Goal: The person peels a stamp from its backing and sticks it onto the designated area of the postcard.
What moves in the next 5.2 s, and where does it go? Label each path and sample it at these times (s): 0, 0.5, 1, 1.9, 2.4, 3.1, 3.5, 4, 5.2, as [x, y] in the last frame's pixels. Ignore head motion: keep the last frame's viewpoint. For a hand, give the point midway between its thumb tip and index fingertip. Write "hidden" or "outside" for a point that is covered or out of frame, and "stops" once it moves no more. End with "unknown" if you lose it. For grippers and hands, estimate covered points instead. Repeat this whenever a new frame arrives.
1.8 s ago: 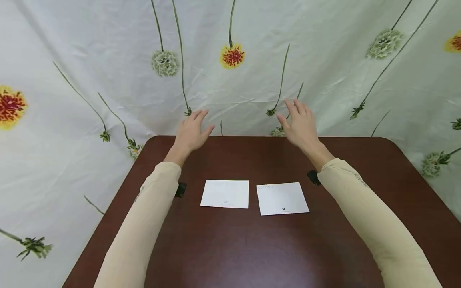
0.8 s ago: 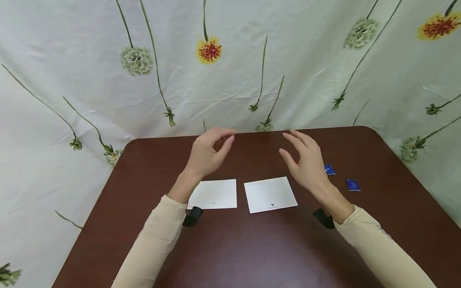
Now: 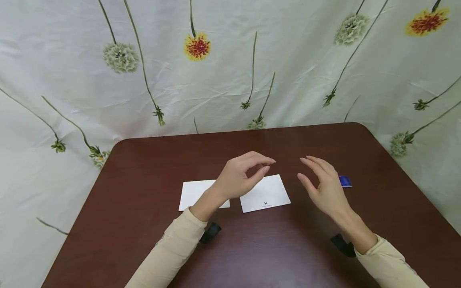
blue postage stamp: [345, 182] [345, 182] [342, 179] hidden hidden hidden hidden [233, 146] [199, 151]
left hand: [261, 166] [295, 186] [308, 211] [307, 208] [303, 203] [270, 175] [249, 162] [235, 158] [212, 159]
right hand: [291, 168] [316, 170] [331, 177] [332, 182] [336, 180] [331, 146] [301, 144] [242, 145] [214, 157]

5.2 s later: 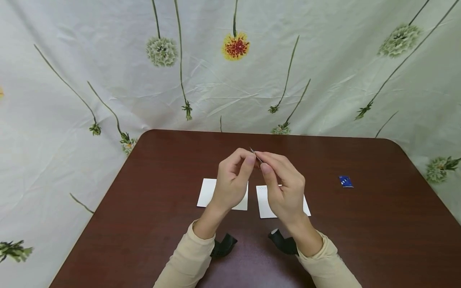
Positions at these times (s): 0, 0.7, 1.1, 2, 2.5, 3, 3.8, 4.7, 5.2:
blue postage stamp: [256, 156] [259, 161] [260, 159] [258, 168] [260, 168] [259, 169] [261, 157] [261, 153] [257, 153]
right hand: [250, 160] [255, 159] [255, 160] [256, 163] [260, 160] [259, 161] [258, 161] [256, 158] [252, 157]

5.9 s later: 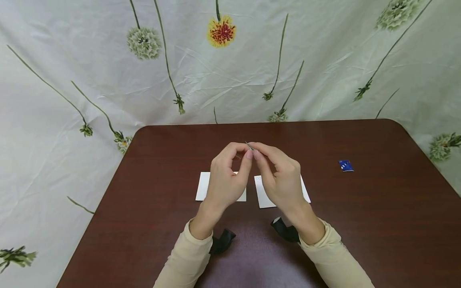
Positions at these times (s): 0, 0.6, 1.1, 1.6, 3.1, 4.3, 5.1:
blue postage stamp: [250, 146] [252, 147] [252, 148] [254, 149] [259, 147] [273, 142] [274, 141]
right hand: [244, 149] [245, 148] [246, 147] [247, 147] [252, 142] [267, 135] [268, 137]

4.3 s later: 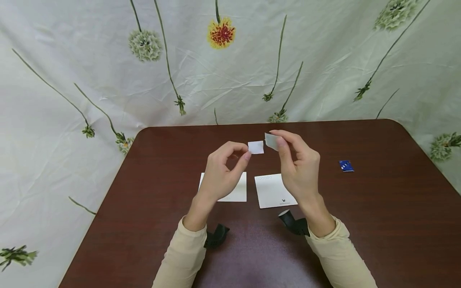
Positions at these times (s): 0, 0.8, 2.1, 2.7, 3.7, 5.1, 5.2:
blue postage stamp: [272, 142] [273, 140] [272, 145] hidden [267, 148] stops
small white stamp backing paper: [256, 147] [255, 148] [215, 138] [192, 139] [171, 146] [152, 166] [152, 166]
left hand: [241, 154] [239, 154] [201, 144] [180, 144] [160, 151] [141, 168] [140, 167]

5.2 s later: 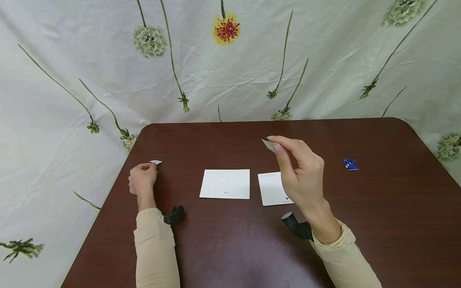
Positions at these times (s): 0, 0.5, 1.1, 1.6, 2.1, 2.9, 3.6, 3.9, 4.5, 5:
blue postage stamp: [269, 146] [269, 145] [268, 145] [264, 146] [253, 153] [247, 157] [255, 208] stops
left hand: [144, 164] [145, 141] [167, 128] [207, 143] [234, 157] [230, 149] [233, 147] [235, 146] [227, 137] [229, 137]
right hand: [264, 142] [264, 142] [262, 141] [258, 142] [248, 152] [240, 158] [237, 156] [238, 154] [234, 161] [243, 202]

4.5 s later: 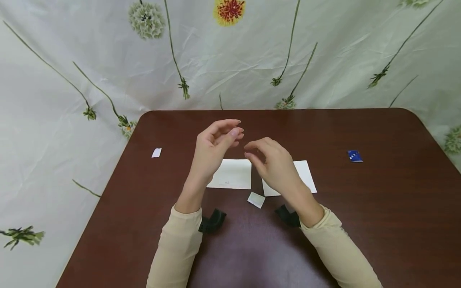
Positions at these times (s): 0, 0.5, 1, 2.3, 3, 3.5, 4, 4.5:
blue postage stamp: [256, 200] [256, 200] [256, 198] [248, 148] [251, 151] [249, 153] [249, 160] [241, 162]
left hand: [230, 127] [231, 128] [234, 130] [235, 145] [233, 155] [225, 178] [228, 185] [228, 186]
right hand: [237, 153] [244, 193] [250, 196] [240, 147] [245, 150] [244, 152] [243, 159] [234, 158]

